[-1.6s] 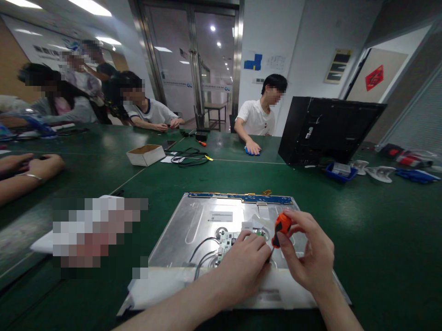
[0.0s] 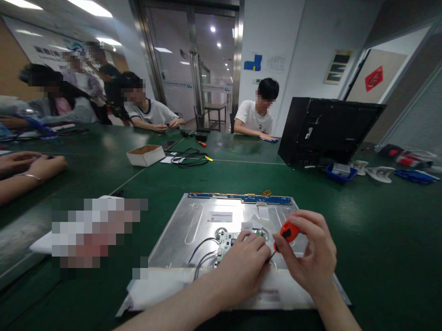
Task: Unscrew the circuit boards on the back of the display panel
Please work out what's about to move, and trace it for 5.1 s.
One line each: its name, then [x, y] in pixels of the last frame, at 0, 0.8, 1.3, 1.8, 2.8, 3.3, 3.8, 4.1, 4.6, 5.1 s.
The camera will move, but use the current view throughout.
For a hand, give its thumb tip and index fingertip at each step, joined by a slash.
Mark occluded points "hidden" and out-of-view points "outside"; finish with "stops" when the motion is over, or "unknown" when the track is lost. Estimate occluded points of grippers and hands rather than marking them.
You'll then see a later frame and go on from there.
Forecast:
right hand: [280, 236]/[286, 221] [284, 235]/[278, 218] [280, 236]/[290, 220] [285, 237]/[278, 219] [277, 237]/[285, 222] [279, 237]/[280, 218] [277, 237]/[282, 218] [281, 237]/[280, 214] [279, 239]/[283, 219] [279, 238]/[282, 220]

